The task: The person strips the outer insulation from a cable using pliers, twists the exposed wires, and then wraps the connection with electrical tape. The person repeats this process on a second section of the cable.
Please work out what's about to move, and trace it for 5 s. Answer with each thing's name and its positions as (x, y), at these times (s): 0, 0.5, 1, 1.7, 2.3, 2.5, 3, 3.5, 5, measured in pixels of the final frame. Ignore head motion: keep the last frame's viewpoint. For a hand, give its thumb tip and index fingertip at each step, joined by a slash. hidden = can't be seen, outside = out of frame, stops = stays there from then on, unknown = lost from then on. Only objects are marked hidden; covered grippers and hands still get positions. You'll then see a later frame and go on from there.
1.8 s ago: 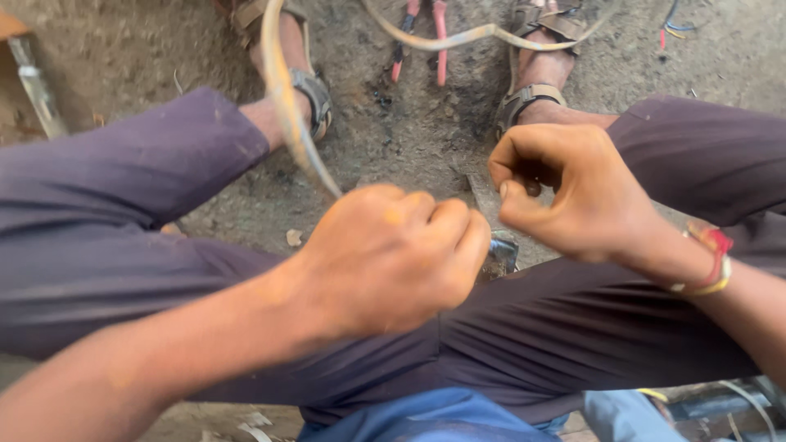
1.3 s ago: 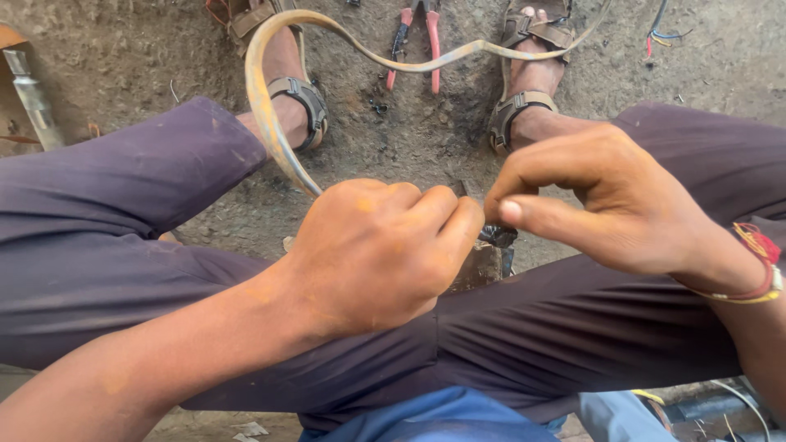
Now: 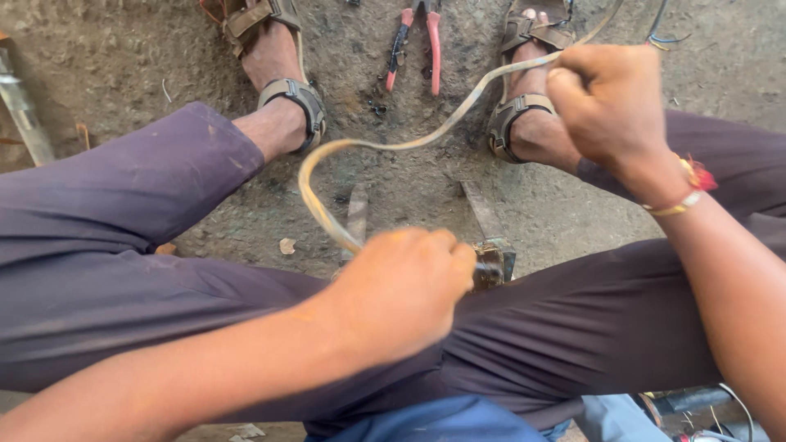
flat grey cable with black taped end: (375, 145) (366, 130) (457, 36) (516, 139) (472, 224) (464, 219) (469, 205) (467, 200) (465, 197)
red-handled combination pliers: (418, 27) (410, 18) (402, 10) outside (728, 81) (625, 81) (546, 47) outside (560, 85)
left hand: (458, 282)/(450, 274) (440, 190)/(423, 181) (413, 151)/(406, 149) (432, 89)/(422, 74) (473, 32)/(467, 24) (473, 2)/(456, 14) (475, 35)/(422, 37) (457, 35)/(418, 30) (458, 11)/(451, 21)
right hand: (561, 74)/(560, 88) (383, 18)/outside (389, 7)/(397, 27) outside (628, 148)/(625, 129) (580, 151)/(575, 104) (522, 84)/(542, 39) (547, 42)/outside (516, 167)/(509, 85)

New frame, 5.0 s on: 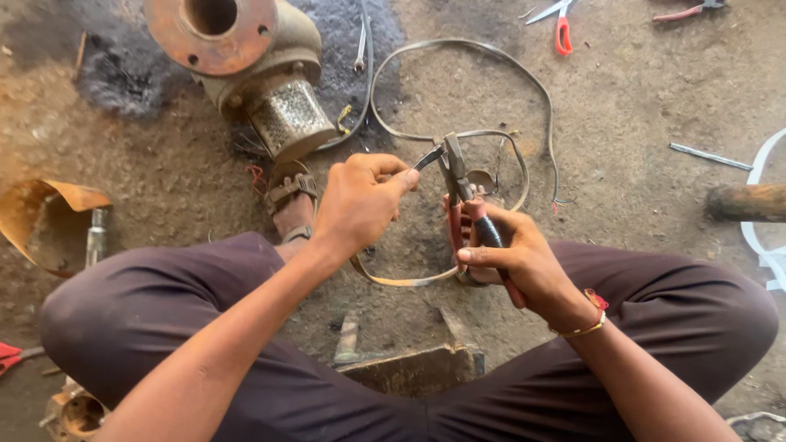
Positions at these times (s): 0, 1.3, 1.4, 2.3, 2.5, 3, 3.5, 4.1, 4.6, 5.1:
flat grey cable with black taped end: (430, 280) (407, 278) (405, 277) (400, 279) (402, 277) (406, 265) (378, 124) (350, 133) (368, 143) (368, 164)
red-handled combination pliers: (467, 203) (452, 211) (451, 212) (451, 219) (452, 220) (449, 203) (445, 160) (437, 147) (440, 177) (437, 193)
left hand: (412, 174)/(411, 180) (411, 191)/(414, 192) (411, 194)/(413, 196) (421, 202)/(411, 213) (418, 204)/(404, 221) (409, 191)/(400, 179) (463, 265)/(441, 200) (459, 214)/(436, 185) (462, 231)/(438, 195) (475, 237)/(445, 218)
right hand: (459, 257)/(450, 212) (447, 267)/(444, 236) (450, 267)/(440, 230) (442, 250)/(429, 222) (433, 250)/(433, 232) (430, 230)/(437, 228) (419, 170)/(426, 181) (393, 149)/(408, 164) (402, 169)/(416, 186) (391, 192)/(416, 206)

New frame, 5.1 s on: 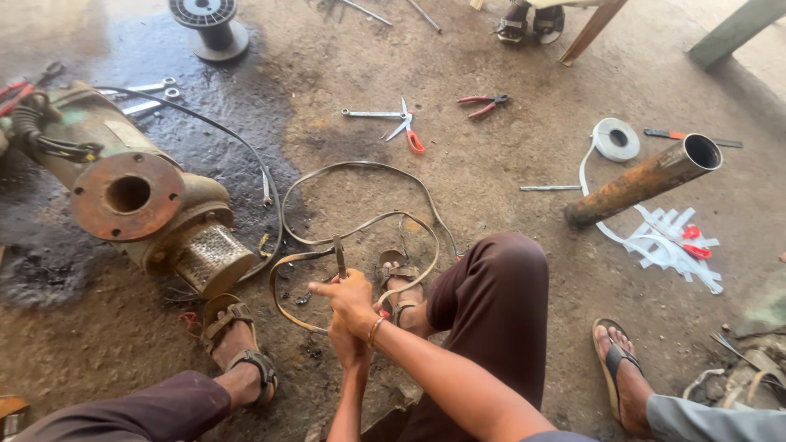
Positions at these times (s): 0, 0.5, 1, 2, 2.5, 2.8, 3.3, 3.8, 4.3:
flat grey cable with black taped end: (280, 263) (279, 269) (275, 257) (394, 348) (393, 371) (392, 357) (383, 332) (383, 273) (390, 278)
red-handled combination pliers: (341, 268) (343, 268) (337, 260) (476, 392) outside (460, 439) (453, 342) (405, 360) (402, 373)
left hand: (381, 291)/(355, 285) (356, 289)/(347, 286) (361, 283)/(349, 281) (498, 434)/(504, 412) outside (464, 405)/(476, 424) (439, 352)/(414, 314) (373, 340)/(372, 329) (363, 349)/(364, 342)
right hand: (305, 279)/(330, 284) (315, 283)/(325, 281) (315, 297)/(331, 295) (472, 400)/(457, 397) (451, 411)/(442, 414) (451, 420)/(444, 421) (434, 383)/(431, 380) (395, 404)/(395, 403) (396, 415)/(386, 395)

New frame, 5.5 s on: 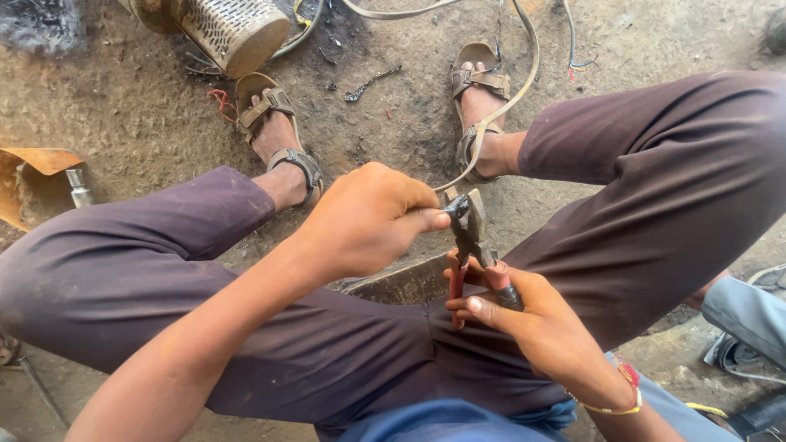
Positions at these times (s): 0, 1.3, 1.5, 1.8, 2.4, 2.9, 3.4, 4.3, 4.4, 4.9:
flat grey cable with black taped end: (494, 118) (484, 130) (479, 132) (487, 124) (363, 102) (375, 90) (507, 103) (489, 109) (487, 109) (477, 116)
red-handled combination pliers: (474, 252) (472, 280) (467, 277) (455, 186) (451, 163) (456, 158) (438, 198) (439, 196) (435, 195) (438, 189)
left hand: (445, 223)/(436, 221) (443, 267)/(434, 260) (436, 261)/(423, 259) (418, 153)/(383, 108) (475, 276)/(452, 255) (420, 219)/(397, 205) (387, 156)/(405, 134) (395, 187)/(396, 149) (391, 185)/(394, 147) (387, 181)/(384, 147)
right hand: (468, 305)/(446, 272) (456, 343)/(446, 310) (439, 333)/(458, 314) (424, 218)/(435, 224) (421, 190)/(434, 192) (426, 189)/(437, 191) (428, 236)/(431, 235) (433, 232)/(427, 220) (430, 232)/(423, 213) (434, 231)/(437, 219)

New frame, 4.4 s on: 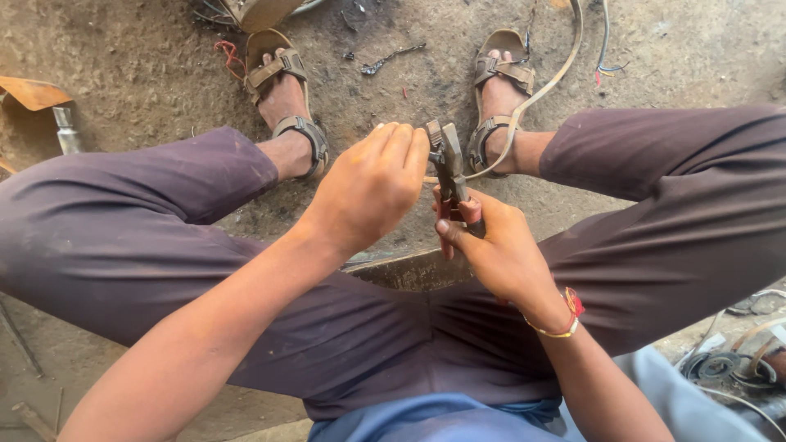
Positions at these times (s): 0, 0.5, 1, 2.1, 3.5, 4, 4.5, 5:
flat grey cable with black taped end: (521, 108) (508, 115) (491, 121) (508, 113) (440, 219) (454, 166) (458, 102) (460, 89)
red-handled combination pliers: (452, 190) (455, 185) (448, 184) (459, 175) (465, 83) (362, 39) stops
left hand: (408, 173)/(417, 135) (405, 169)/(407, 133) (397, 157)/(395, 152) (386, 134)/(394, 116) (399, 133)/(413, 138) (431, 173)/(429, 165) (473, 195)/(443, 189) (503, 200)/(516, 242)
right hand: (440, 226)/(434, 205) (444, 225)/(448, 213) (443, 229)/(452, 209) (456, 217)/(428, 185) (469, 105)/(463, 103) (476, 114)/(461, 125) (498, 188)/(488, 160) (521, 200)/(514, 168)

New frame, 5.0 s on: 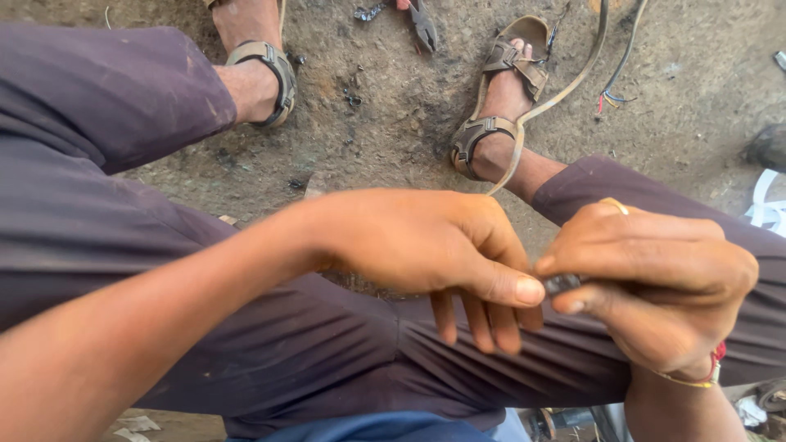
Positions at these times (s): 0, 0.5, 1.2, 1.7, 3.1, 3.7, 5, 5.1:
flat grey cable with black taped end: (521, 129) (515, 145) (436, 153) (401, 106) (458, 169) (564, 131) (537, 272) (536, 276)
left hand: (542, 298)/(528, 330) (588, 337)/(583, 364) (540, 305)/(548, 280) (566, 298)/(571, 220) (582, 288)/(528, 273) (569, 256)/(586, 199) (541, 170)/(529, 203) (539, 168)/(531, 206)
right hand: (558, 298)/(562, 257) (608, 306)/(609, 272) (602, 308)/(617, 258) (588, 293)/(626, 257) (592, 248)/(624, 234) (605, 211)/(623, 198) (565, 178)/(573, 179) (563, 174)/(574, 176)

